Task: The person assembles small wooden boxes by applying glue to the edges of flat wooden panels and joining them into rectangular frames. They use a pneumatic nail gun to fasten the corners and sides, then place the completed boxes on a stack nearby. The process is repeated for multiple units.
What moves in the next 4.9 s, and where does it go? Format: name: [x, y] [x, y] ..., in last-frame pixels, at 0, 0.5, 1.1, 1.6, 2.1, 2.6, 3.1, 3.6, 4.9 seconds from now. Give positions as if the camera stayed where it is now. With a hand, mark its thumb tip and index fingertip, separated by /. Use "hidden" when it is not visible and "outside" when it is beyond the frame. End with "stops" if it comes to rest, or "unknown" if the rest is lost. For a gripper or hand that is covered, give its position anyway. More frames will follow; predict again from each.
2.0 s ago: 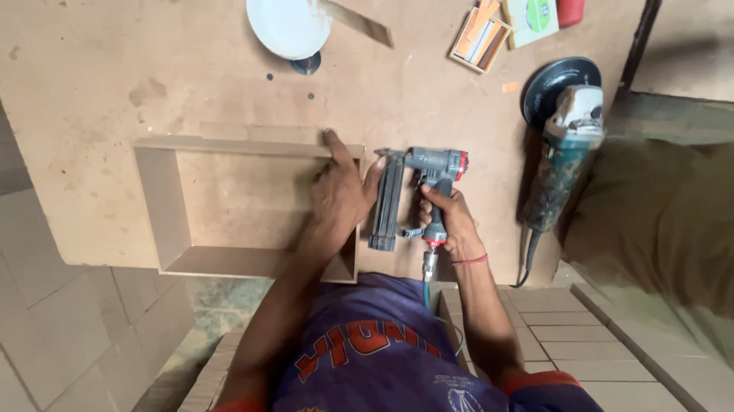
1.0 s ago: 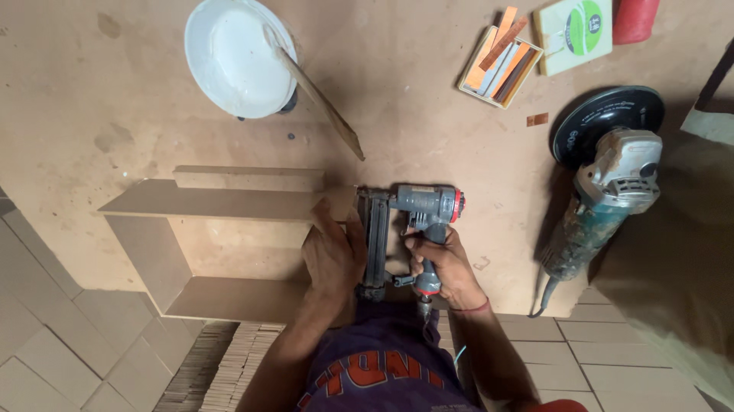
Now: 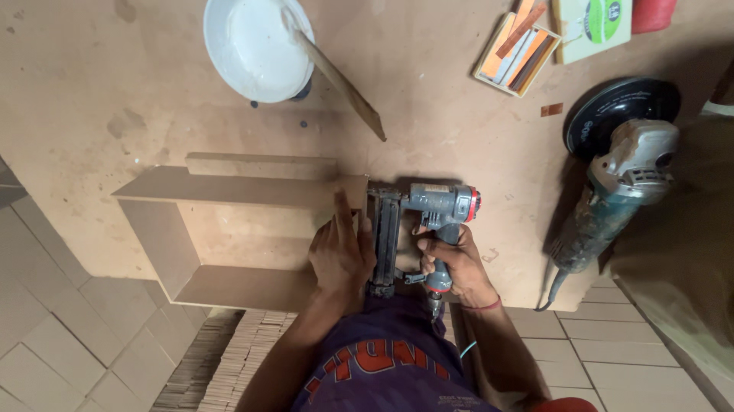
grey and red pneumatic nail gun: [427, 222] [433, 231] [443, 228] [426, 133] [420, 115] [418, 117] [423, 113] [426, 114] [420, 120]
left hand: [366, 219]/[335, 188] [362, 217]/[334, 185] [367, 217]/[337, 183] [388, 237]/[353, 193] [398, 241]/[367, 197] [400, 240]/[368, 197] [403, 240]/[371, 197] [405, 239]/[376, 197] [408, 240]/[381, 196]
right hand: [423, 246]/[421, 235] [426, 258]/[426, 241] [436, 254]/[433, 236] [433, 148]/[434, 128] [432, 125]/[420, 92] [436, 127]/[426, 103] [444, 122]/[439, 95] [446, 122]/[440, 107] [448, 131]/[449, 126]

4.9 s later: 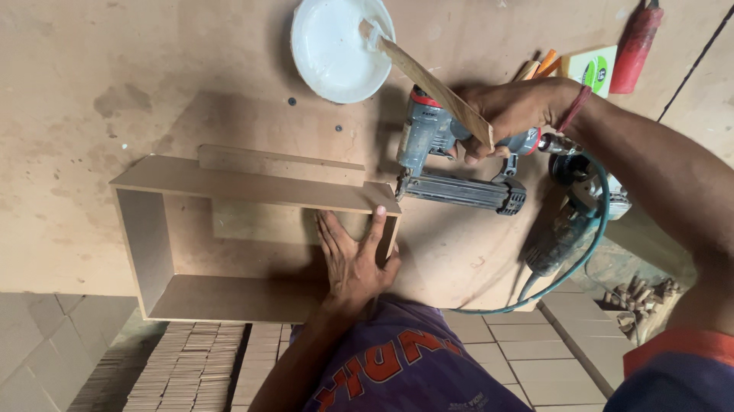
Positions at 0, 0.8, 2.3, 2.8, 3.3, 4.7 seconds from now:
grey and red pneumatic nail gun: [443, 149] [448, 152] [169, 217] [105, 125] [97, 106] [109, 108]
left hand: [395, 252]/[383, 208] [393, 247]/[379, 205] [81, 164]/[94, 154] [40, 181]/[32, 166] [64, 211]/[45, 177] [66, 208]/[46, 186]
right hand: [473, 163]/[463, 159] [476, 168]/[495, 165] [172, 261]/[193, 264] [117, 160]/[136, 166] [110, 122]/[113, 115] [122, 130]/[125, 122]

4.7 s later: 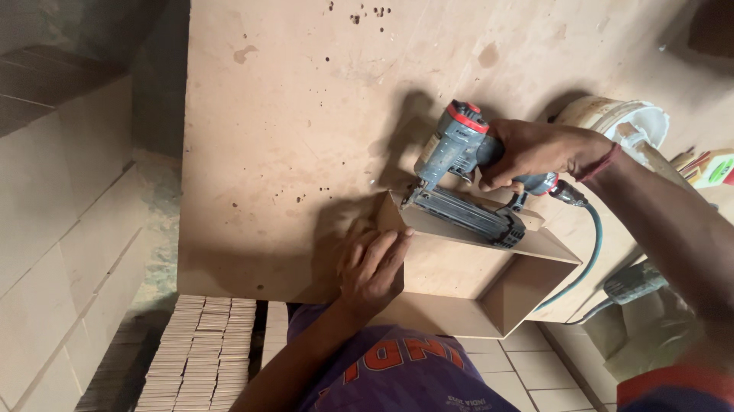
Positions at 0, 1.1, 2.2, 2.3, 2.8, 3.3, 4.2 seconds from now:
grey and red pneumatic nail gun: [468, 162] [489, 175] [405, 203] [406, 182] [418, 166] [422, 167] [432, 177]
left hand: [399, 247]/[409, 231] [390, 234]/[373, 197] [364, 183]/[392, 167] [358, 161]/[402, 146] [381, 137]/[413, 120] [384, 138]/[418, 123] [398, 141]/[429, 129]
right hand: [486, 191]/[483, 180] [509, 213]/[503, 198] [353, 253]/[428, 204] [351, 230]/[424, 191] [362, 206]/[430, 182] [362, 206]/[429, 182] [361, 216]/[440, 192]

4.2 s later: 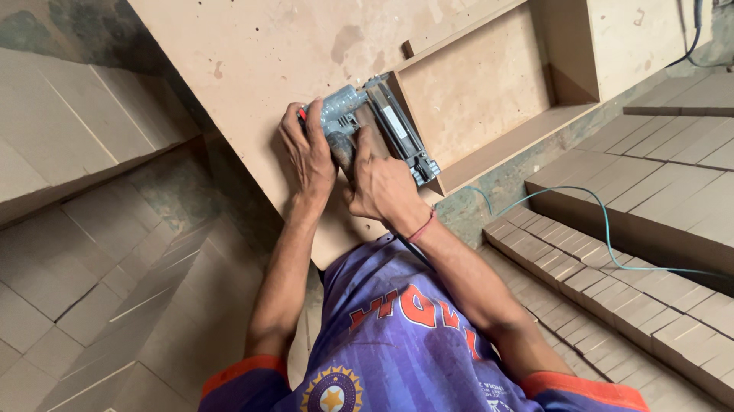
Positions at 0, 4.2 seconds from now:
grey and red pneumatic nail gun: [358, 121] [431, 218]
right hand: [349, 190]/[373, 123] [420, 232]/[419, 223]

